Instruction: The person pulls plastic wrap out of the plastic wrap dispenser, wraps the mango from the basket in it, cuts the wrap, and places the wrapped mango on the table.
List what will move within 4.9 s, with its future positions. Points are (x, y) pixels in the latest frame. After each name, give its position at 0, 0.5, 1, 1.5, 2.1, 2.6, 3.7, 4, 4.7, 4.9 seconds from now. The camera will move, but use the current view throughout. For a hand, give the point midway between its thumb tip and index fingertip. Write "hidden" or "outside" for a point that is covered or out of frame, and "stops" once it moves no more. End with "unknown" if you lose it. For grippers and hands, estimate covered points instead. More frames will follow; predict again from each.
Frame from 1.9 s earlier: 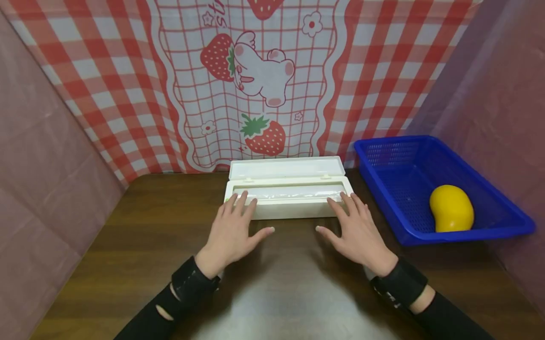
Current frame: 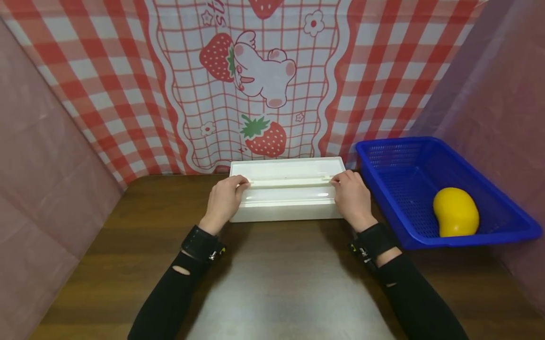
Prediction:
clear plastic wrap sheet: (290, 192) (288, 191) (287, 189) (288, 187) (289, 186) (289, 186) (291, 216) (291, 219) (290, 226) (290, 227)
left hand: (254, 184) (251, 177) (248, 172) (245, 169) (243, 167) (243, 168) (258, 225) (259, 229) (261, 236) (261, 239)
right hand: (337, 181) (339, 175) (342, 170) (345, 166) (351, 163) (355, 162) (334, 208) (333, 218) (329, 227) (331, 229)

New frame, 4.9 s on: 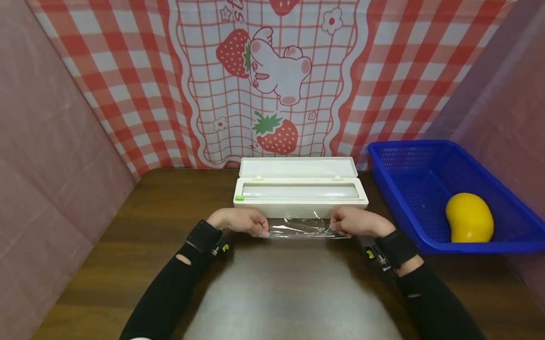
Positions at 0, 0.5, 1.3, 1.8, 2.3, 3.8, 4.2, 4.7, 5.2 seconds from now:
yellow mango: (469, 218) (469, 218) (469, 218) (469, 218) (469, 218) (469, 218) (469, 218) (469, 218) (457, 219)
clear plastic wrap sheet: (299, 225) (299, 228) (299, 235) (298, 238) (298, 246) stops
left hand: (269, 235) (269, 241) (269, 245) (262, 257) unknown
right hand: (341, 229) (339, 238) (339, 244) (343, 261) (350, 275) (429, 198) (446, 183) unknown

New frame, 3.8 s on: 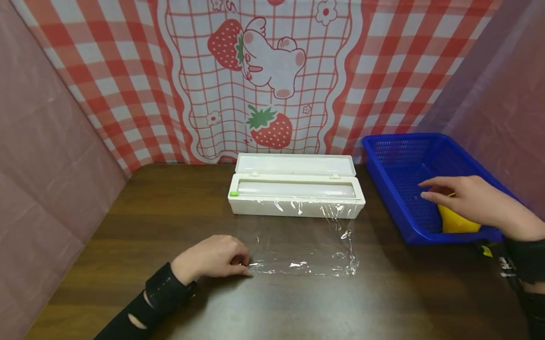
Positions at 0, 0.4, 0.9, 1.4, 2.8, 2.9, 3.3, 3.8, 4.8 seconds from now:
yellow mango: (457, 219) (457, 219) (457, 219) (450, 211) (400, 172) (400, 175) (400, 178) (397, 176) (322, 188)
right hand: (422, 191) (439, 176) unknown

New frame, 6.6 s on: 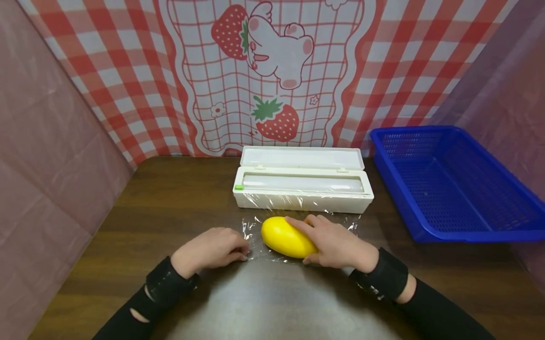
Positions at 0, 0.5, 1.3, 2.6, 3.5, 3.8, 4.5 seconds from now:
clear plastic wrap sheet: (298, 213) (299, 213) (302, 214) (328, 227) (302, 218) stops
left hand: (250, 257) (259, 246) (283, 224) (287, 228) (289, 229) (290, 230) (292, 226)
right hand: (299, 239) (299, 239) (300, 241) (361, 260) (337, 226) (322, 224) (322, 225)

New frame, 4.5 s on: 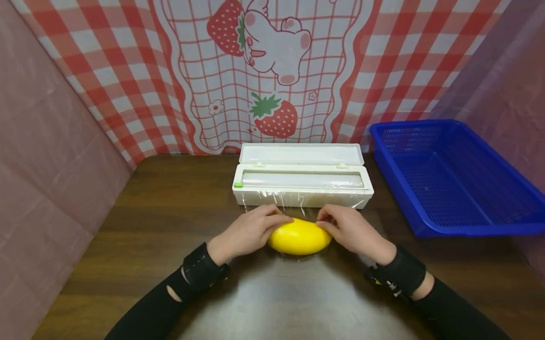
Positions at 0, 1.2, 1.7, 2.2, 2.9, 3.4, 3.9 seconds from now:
yellow mango: (300, 237) (296, 228) (296, 225) (297, 225) (296, 226) (297, 217) (296, 218)
left hand: (292, 223) (281, 223) (265, 247) (270, 242) (280, 215) (280, 206) (277, 203)

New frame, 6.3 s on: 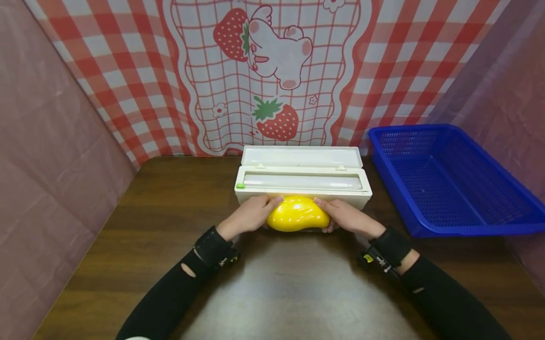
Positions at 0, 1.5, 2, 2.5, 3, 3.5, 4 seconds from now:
yellow mango: (298, 213) (294, 216) (295, 211) (299, 211) (299, 204) stops
clear plastic wrap sheet: (298, 213) (294, 216) (295, 211) (299, 211) (299, 204) stops
right hand: (322, 209) (310, 217) (310, 214) (311, 213) (317, 205) (321, 191) (323, 191)

